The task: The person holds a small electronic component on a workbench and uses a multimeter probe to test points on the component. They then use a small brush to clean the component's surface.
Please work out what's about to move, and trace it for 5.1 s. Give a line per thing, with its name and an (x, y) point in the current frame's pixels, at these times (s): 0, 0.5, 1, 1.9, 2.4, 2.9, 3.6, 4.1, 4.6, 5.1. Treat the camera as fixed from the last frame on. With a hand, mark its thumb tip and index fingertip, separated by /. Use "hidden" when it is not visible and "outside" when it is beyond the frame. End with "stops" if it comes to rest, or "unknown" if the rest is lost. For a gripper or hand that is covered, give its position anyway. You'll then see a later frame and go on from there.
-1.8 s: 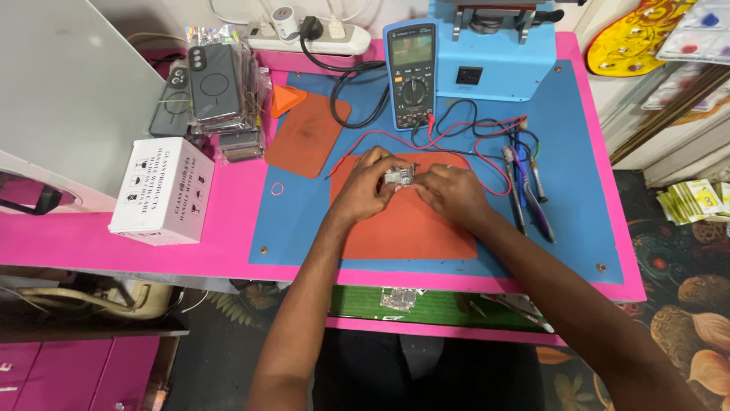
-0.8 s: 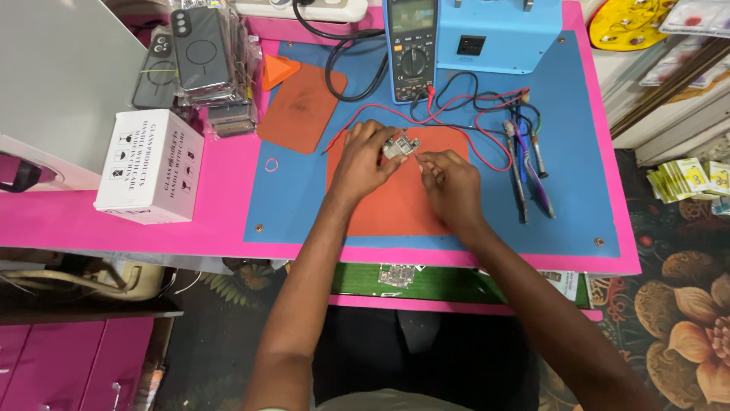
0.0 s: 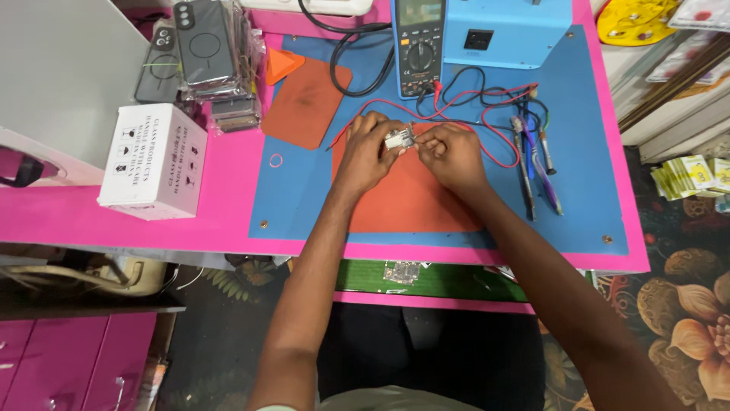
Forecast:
small phone circuit board: (399, 139) (398, 140) (407, 153) (408, 159) (412, 163) (415, 164) (412, 165) (410, 163) (416, 156) (415, 160)
thin black hand tool: (525, 185) (525, 185) (525, 185) (525, 185) (525, 185) (526, 157) (528, 127) (550, 119) (502, 139) (460, 149)
left hand: (403, 152)/(404, 127) (403, 153)/(401, 127) (416, 177)/(408, 144) (406, 171)/(411, 151) (415, 176)/(414, 157) (414, 175)/(416, 158) (406, 175)/(411, 156) (402, 176)/(404, 155) (407, 168)/(413, 143) (406, 178)/(413, 151)
right hand: (422, 146)/(422, 138) (423, 141)/(421, 136) (442, 134)/(444, 133) (447, 139)/(452, 139) outside/(535, 406) (501, 189)/(511, 190) (525, 131)/(538, 130) (557, 118)/(569, 117) (478, 147)/(480, 143) (441, 160)/(446, 146)

